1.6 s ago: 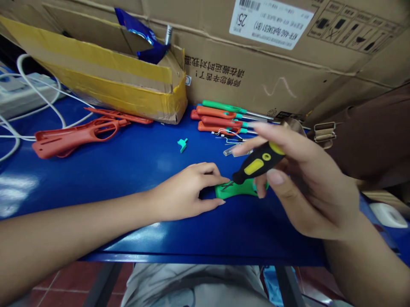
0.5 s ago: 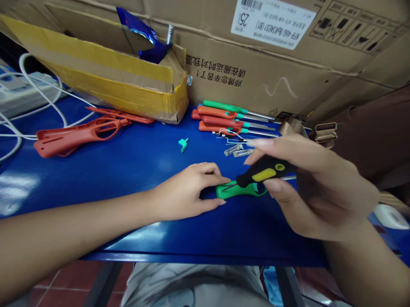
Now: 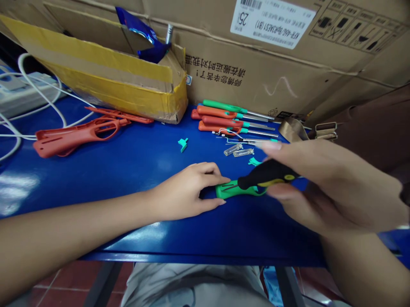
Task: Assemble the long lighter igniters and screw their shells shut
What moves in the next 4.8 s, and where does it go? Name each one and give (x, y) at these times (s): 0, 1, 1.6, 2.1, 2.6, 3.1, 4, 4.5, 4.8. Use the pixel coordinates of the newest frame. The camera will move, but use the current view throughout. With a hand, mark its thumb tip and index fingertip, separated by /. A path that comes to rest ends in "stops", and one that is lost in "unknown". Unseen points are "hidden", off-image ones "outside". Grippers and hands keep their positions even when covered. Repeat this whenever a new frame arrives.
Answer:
green long lighter: (240, 189) (241, 190) (241, 190) (240, 189) (242, 188) (241, 189) (228, 190) stops
black and yellow screwdriver: (260, 173) (263, 173) (262, 175) (263, 172) (257, 163) (257, 172) (250, 186) (253, 182) (250, 187)

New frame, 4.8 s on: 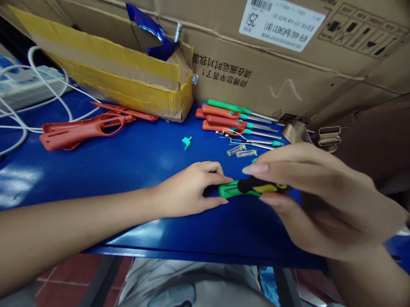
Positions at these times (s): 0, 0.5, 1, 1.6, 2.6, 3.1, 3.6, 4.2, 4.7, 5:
green long lighter: (233, 189) (232, 189) (231, 190) (242, 191) (239, 190) (242, 189) (244, 188) (248, 186) (254, 191) (267, 192)
black and yellow screwdriver: (258, 185) (262, 181) (261, 183) (264, 181) (264, 174) (265, 170) (268, 166) (353, 142) (326, 141) (348, 138)
left hand: (228, 201)/(236, 187) (228, 201)/(235, 190) (228, 200)/(237, 187) (227, 200)/(236, 185) (226, 199)/(235, 189) (227, 199)/(232, 193) (228, 198)/(234, 190) (221, 197)/(229, 184) (242, 204)/(250, 177) (251, 199)/(257, 186)
right hand: (261, 192)/(248, 170) (260, 189)/(252, 163) (266, 188)/(252, 162) (275, 189)/(257, 168) unknown

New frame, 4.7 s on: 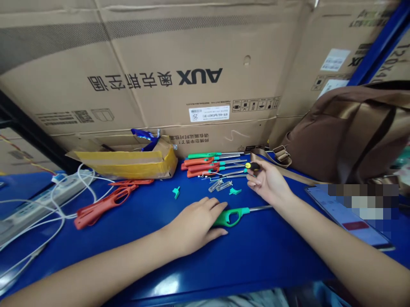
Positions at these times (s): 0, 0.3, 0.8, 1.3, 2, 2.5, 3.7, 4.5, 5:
green long lighter: (232, 217) (240, 214) (215, 158) (215, 156) (209, 159) stops
black and yellow screwdriver: (252, 167) (272, 162) (280, 152) (271, 155) (269, 157) (267, 176) (243, 191) stops
red lighter shell half: (101, 210) (101, 210) (101, 210) (101, 210) (101, 210) (101, 210) (112, 215) (161, 249) (159, 256)
left hand: (224, 231)/(227, 206) (228, 224)/(232, 212) (209, 164)/(208, 158) (211, 161)/(210, 155) (206, 172)/(209, 166) (173, 188)/(177, 188) (137, 196)/(136, 189) (172, 196)/(168, 192) (146, 211)/(158, 206)
right hand: (251, 159)/(254, 164) (261, 155)/(264, 159) (273, 148)/(276, 151) (265, 153)/(271, 154) (259, 164)/(261, 157) (271, 185)/(263, 182) (240, 188)/(232, 183) (231, 196)/(222, 192) (184, 249)/(172, 230)

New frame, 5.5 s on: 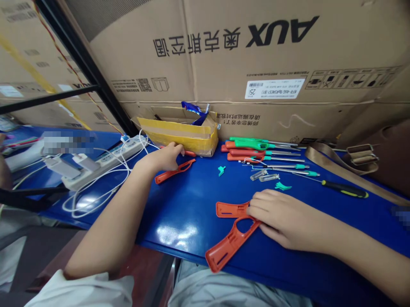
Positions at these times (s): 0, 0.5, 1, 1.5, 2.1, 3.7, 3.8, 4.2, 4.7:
red lighter shell half: (231, 244) (256, 243) (256, 241) (257, 215) (275, 225) hidden hidden (276, 214) (272, 207)
red lighter shell half: (236, 210) (262, 216) (266, 217) (256, 205) (264, 206) (264, 206) (264, 206) (264, 206) (258, 195)
red lighter shell half: (174, 171) (176, 172) (177, 172) (204, 181) (209, 221) (213, 185) (206, 184) (189, 174) (176, 172)
red lighter shell half: (187, 153) (187, 153) (196, 164) (206, 168) (192, 165) (192, 165) (192, 165) (200, 164) (188, 163)
right hand: (260, 222)/(256, 225) (291, 230)/(286, 227) (278, 237)/(278, 224) (271, 206)/(273, 212) (285, 203)/(285, 211) unknown

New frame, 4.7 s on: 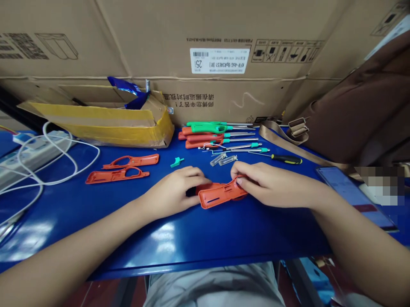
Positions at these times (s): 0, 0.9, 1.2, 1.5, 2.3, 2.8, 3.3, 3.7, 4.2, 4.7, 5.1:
red lighter shell half: (223, 195) (219, 199) (217, 197) (212, 194) (204, 192) (204, 192) (204, 192) (204, 192) (211, 190) stops
red lighter shell half: (208, 186) (208, 172) stops
metal igniter tube with wires: (249, 150) (249, 150) (237, 150) (237, 148) (221, 160) (215, 168) (225, 180) (230, 185) stops
left hand: (207, 196)/(214, 187) (201, 197)/(216, 192) (195, 196)/(213, 191) (191, 193)/(212, 189) (203, 179)/(203, 164) (199, 164)/(189, 160) (205, 183)/(200, 173) (209, 193)/(208, 184) (206, 194)/(216, 188) (205, 195)/(215, 190) (206, 192)/(214, 188)
right hand: (240, 183)/(239, 188) (243, 161)/(238, 158) (249, 153)/(245, 151) (249, 152)/(246, 151) (240, 167)/(233, 168) (229, 173)/(228, 174) (226, 191)/(245, 189) (236, 182)/(244, 186) (246, 186)/(251, 191) (247, 184)/(250, 190) (235, 188)/(235, 185)

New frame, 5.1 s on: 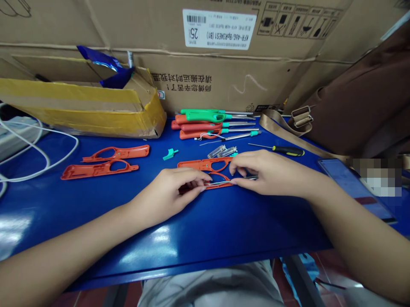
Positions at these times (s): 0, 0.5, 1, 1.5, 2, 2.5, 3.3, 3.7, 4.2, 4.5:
red lighter shell half: (210, 184) (203, 185) stops
metal igniter tube with wires: (232, 181) (221, 183) (228, 182) (226, 182) (220, 183) (221, 183) (222, 184) (221, 183) (224, 182) (226, 182)
left hand: (203, 187)/(212, 183) (206, 191)/(211, 180) (203, 189)/(210, 177) stops
right hand: (235, 182)/(235, 180) (226, 188)/(225, 190) (235, 182)/(228, 180) (229, 180)/(234, 183) (224, 188)/(220, 186) (225, 187)/(223, 185) (228, 186)/(227, 188) (227, 187)/(225, 188) (231, 181)/(222, 183) (228, 180)/(234, 183)

